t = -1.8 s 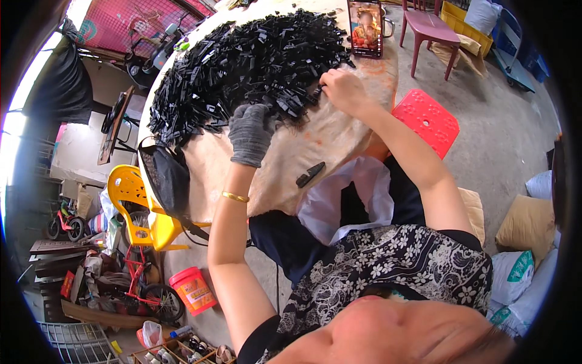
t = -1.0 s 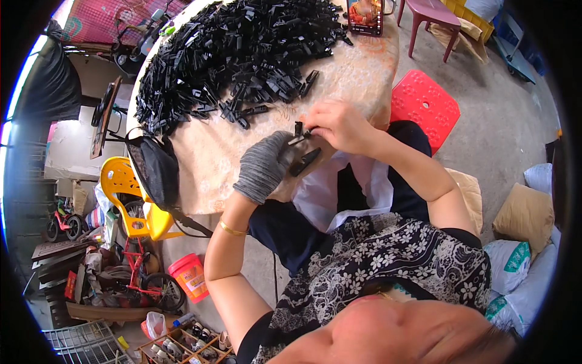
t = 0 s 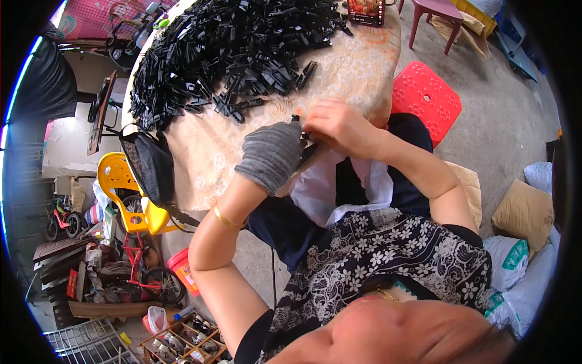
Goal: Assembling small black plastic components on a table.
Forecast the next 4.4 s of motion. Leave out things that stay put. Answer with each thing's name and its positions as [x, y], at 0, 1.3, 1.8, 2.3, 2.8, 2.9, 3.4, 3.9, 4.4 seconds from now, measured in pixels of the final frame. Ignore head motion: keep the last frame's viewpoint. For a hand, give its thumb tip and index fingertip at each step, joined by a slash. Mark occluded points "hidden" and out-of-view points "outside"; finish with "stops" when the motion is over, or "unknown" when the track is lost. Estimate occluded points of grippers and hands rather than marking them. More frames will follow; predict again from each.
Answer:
black plastic clip: [308, 153] [309, 166] hidden hidden hidden hidden hidden hidden hidden
black plastic clip: [251, 104] [251, 104] [267, 118] [284, 134] [289, 135] [291, 135] [290, 133] [289, 131] hidden
left hand: [303, 147]/[293, 139] [305, 167]/[299, 119] [272, 112]/[256, 108] [280, 145]/[274, 137] [281, 148]/[279, 136] [283, 146]/[279, 136] [299, 135]/[287, 130] [287, 136]/[288, 111] [304, 160]/[304, 117]
right hand: [315, 138]/[311, 132] [314, 150]/[308, 147] [302, 124]/[294, 121] [304, 130]/[298, 125] [303, 131]/[301, 125] [303, 128]/[302, 121] [309, 130]/[309, 124] [304, 131]/[298, 124] [316, 146]/[306, 140]

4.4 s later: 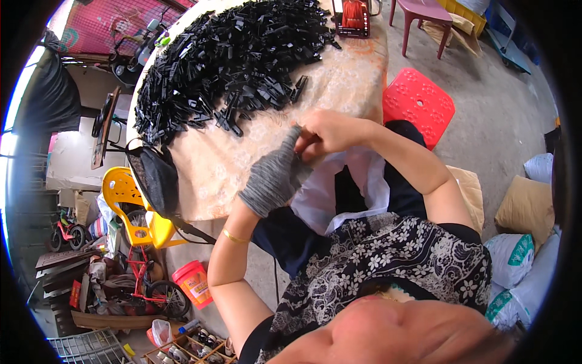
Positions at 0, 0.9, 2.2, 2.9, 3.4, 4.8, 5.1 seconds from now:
black plastic clip: [297, 88] [308, 100] [287, 150] [298, 144] [286, 151] hidden hidden
small black plastic lever: hidden [313, 90] [298, 117] [298, 117] [298, 117] [304, 122] [309, 128]
left hand: [300, 170]/[298, 129] [298, 103]/[294, 100] [282, 162]/[285, 149] [297, 149]/[290, 144] [286, 162]/[284, 126] [258, 114]/[251, 100] [272, 144]/[268, 130]
right hand: [310, 156]/[301, 150] [321, 89]/[319, 83] [303, 147]/[294, 139] [307, 145]/[306, 139] [297, 149]/[290, 140] [305, 129]/[302, 124] [312, 129]/[311, 122]

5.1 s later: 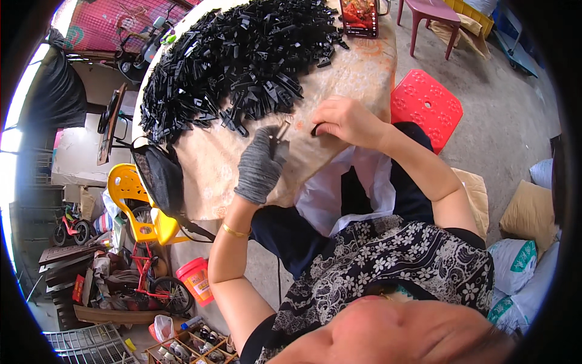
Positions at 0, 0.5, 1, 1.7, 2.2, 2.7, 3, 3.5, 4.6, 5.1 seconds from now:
black plastic clip: [281, 131] [302, 145] [304, 143] [304, 137] [304, 133] [334, 197] hidden hidden hidden hidden
left hand: [278, 144]/[274, 130] [295, 157]/[300, 141] [298, 155]/[299, 141] [310, 147]/[299, 143] [311, 144]/[307, 124] [280, 134]/[282, 96] [275, 94]/[311, 81] [278, 97]/[313, 86] [269, 94]/[314, 82] [272, 114]/[320, 88]
right hand: [319, 130]/[318, 123] [320, 139]/[318, 132] [321, 140]/[316, 132] [316, 143]/[316, 137] [319, 143]/[315, 136] [331, 178]/[320, 163] [307, 143]/[300, 129] [309, 140]/[305, 134] [315, 128]/[311, 119] [317, 139]/[313, 131]

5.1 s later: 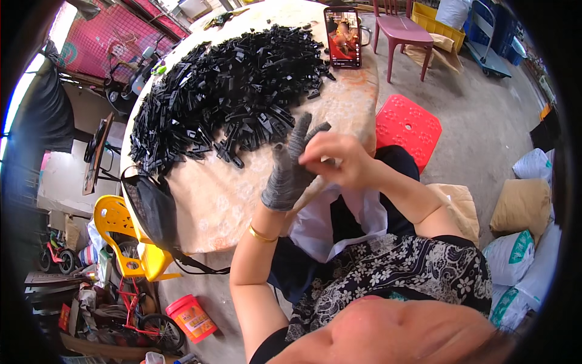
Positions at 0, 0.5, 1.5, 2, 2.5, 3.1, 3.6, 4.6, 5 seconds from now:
black plastic clip: hidden hidden hidden hidden [278, 156] [295, 170] [297, 170] [307, 166] [306, 175]
small black plastic lever: hidden hidden [308, 141] [306, 141] [305, 154] [305, 162] [304, 165] hidden hidden
left hand: [271, 142]/[310, 119] [286, 139]/[292, 116] [280, 132]/[261, 121] [265, 120]/[255, 112] [278, 169]/[275, 161] [287, 184]/[284, 173] [290, 182]/[284, 174] [304, 175]/[291, 162] [307, 190]/[294, 153]
right hand: [310, 166]/[307, 158] [301, 158]/[297, 139] [314, 140]/[312, 134] [313, 141]/[308, 137] [310, 155]/[302, 149] [309, 165]/[295, 153] [309, 168]/[300, 157] [310, 173]/[306, 166] [305, 184]/[302, 176]

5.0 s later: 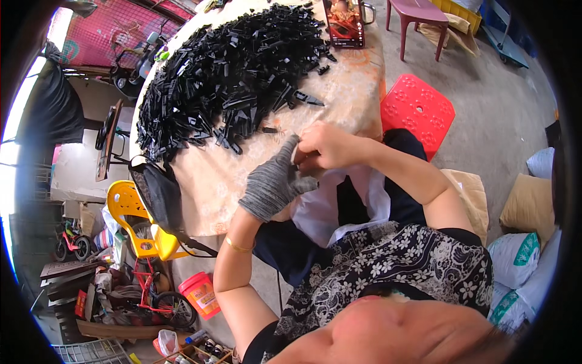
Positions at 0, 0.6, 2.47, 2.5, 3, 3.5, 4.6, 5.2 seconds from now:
black plastic clip: [302, 163] [297, 180] stops
black plastic clip: hidden hidden [289, 155] [289, 154] [291, 155] hidden [309, 180] [309, 180]
black plastic clip: hidden hidden hidden hidden hidden hidden [234, 145] [275, 156]
small black plastic lever: [269, 130] [269, 130] [269, 130] [269, 130] [269, 130] [269, 130] [280, 133] [282, 150]
left hand: [306, 177]/[293, 138] [287, 90]/[281, 84] [286, 161]/[279, 152] [287, 161]/[280, 152] [290, 163]/[280, 153] [283, 169]/[274, 135] [243, 159]/[234, 151] [270, 166]/[267, 158]
right hand: [304, 170]/[301, 162] [295, 104]/[296, 102] [296, 156]/[294, 149] [296, 154]/[295, 148] [299, 156]/[299, 151] [294, 161]/[284, 156] [288, 134]/[281, 130] [287, 150]/[285, 145]

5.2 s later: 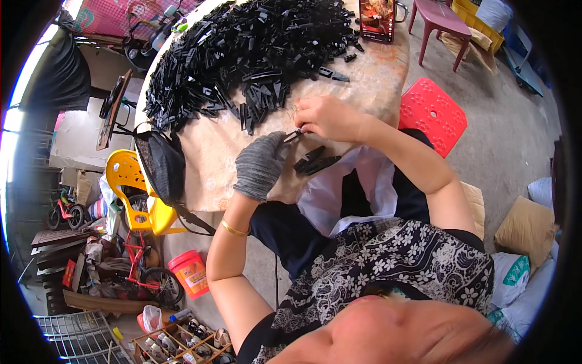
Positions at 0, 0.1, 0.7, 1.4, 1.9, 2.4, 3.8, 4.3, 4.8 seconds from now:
black plastic clip: [324, 165] [324, 165] [324, 165] [324, 165] [344, 183] hidden hidden hidden hidden
black plastic clip: [333, 74] [333, 74] [333, 74] [333, 74] [333, 74] [337, 81] [311, 135] hidden hidden
left hand: [285, 145]/[282, 138] [286, 146]/[283, 138] [297, 138]/[286, 133] [304, 138]/[297, 114] [309, 131]/[305, 102] [327, 85]/[322, 81] [308, 136]/[297, 130] [311, 140]/[297, 131] [301, 151]/[296, 112]
right hand: [304, 132]/[303, 126] [306, 131]/[304, 124] [309, 132]/[309, 124] [305, 136]/[304, 128] [319, 148]/[317, 141] [344, 61]/[348, 56] [320, 136]/[316, 129] [318, 141]/[316, 134] [308, 143]/[302, 136]

